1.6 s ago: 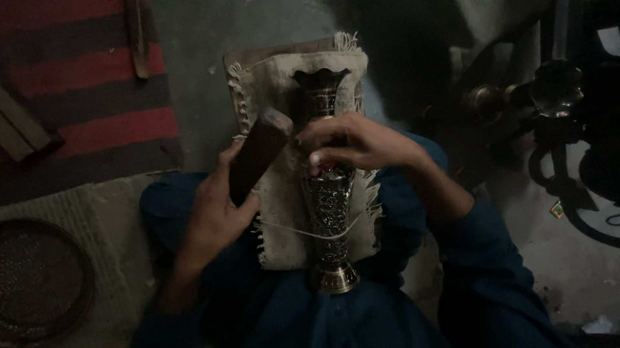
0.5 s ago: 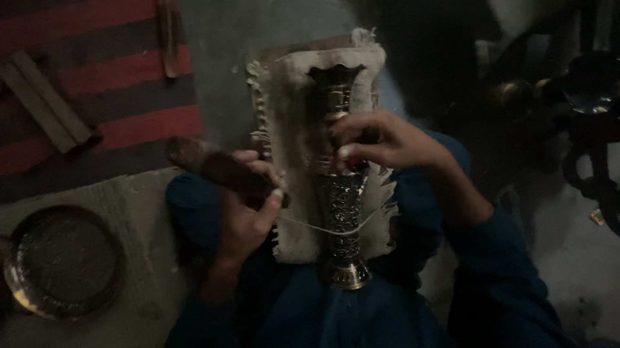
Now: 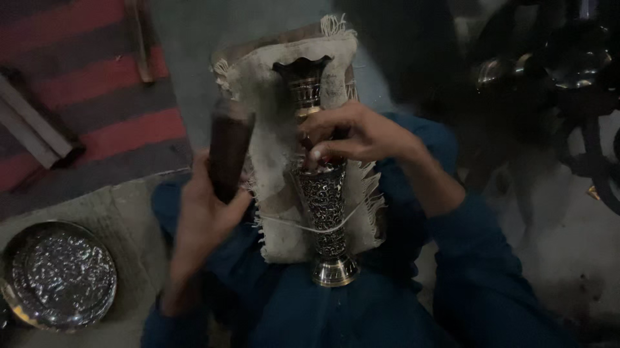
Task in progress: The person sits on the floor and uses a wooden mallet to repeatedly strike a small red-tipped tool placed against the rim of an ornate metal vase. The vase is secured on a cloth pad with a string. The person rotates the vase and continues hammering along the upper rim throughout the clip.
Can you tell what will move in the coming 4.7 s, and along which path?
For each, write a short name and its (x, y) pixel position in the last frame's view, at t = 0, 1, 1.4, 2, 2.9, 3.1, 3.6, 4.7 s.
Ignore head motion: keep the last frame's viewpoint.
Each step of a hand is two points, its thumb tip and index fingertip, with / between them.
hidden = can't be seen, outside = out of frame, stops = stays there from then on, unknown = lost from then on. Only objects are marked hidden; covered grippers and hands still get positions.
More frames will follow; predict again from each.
dark wooden mallet: (229, 157) (237, 151) (229, 142) (229, 137) (246, 149) (240, 149) (247, 173) (243, 155)
left hand: (242, 187)/(227, 154) (223, 169)/(224, 124) (224, 174)/(226, 123) (218, 163)/(227, 118) (232, 168)/(227, 118) (222, 169)/(216, 119) (248, 198)/(242, 147) (237, 170)/(233, 119)
right hand: (316, 157)/(300, 132) (317, 161)/(300, 138) (320, 160)/(301, 145) (319, 160)/(301, 149) (313, 151)/(294, 142) (312, 151)/(302, 140) (329, 161)/(312, 146) (333, 162)/(316, 153)

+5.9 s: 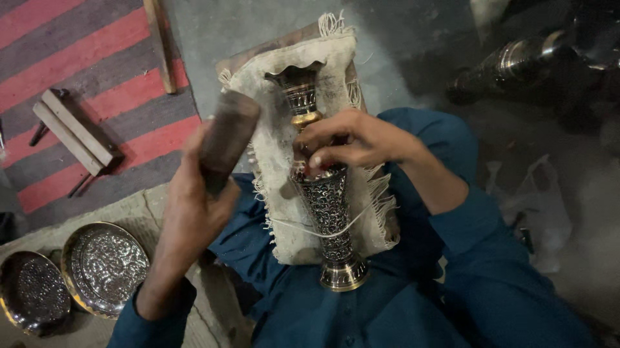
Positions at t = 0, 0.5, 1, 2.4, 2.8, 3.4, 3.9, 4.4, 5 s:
dark wooden mallet: (223, 147) (220, 156) (254, 203) (247, 214) stops
small red-tipped chisel: (308, 159) (327, 129) (340, 151) hidden hidden hidden hidden (403, 103) (339, 139)
black smartphone: hidden hidden hidden (224, 290) (222, 293) (224, 291) (239, 300) hidden hidden
left hand: (227, 179)/(209, 125) (209, 184)/(202, 140) (260, 225)/(251, 188) (222, 301)/(213, 286) (206, 300)/(223, 278) (207, 297)/(223, 277) (250, 288)/(222, 283) (231, 260)/(227, 251) (354, 287)/(356, 291)
right hand: (317, 163)/(296, 145) (329, 129)/(320, 119) (324, 171)/(332, 133) (373, 100)/(386, 103) (375, 104)/(384, 108) (373, 105)/(380, 108) (377, 104)/(376, 93) (403, 95)/(398, 91) (337, 152)/(332, 130)

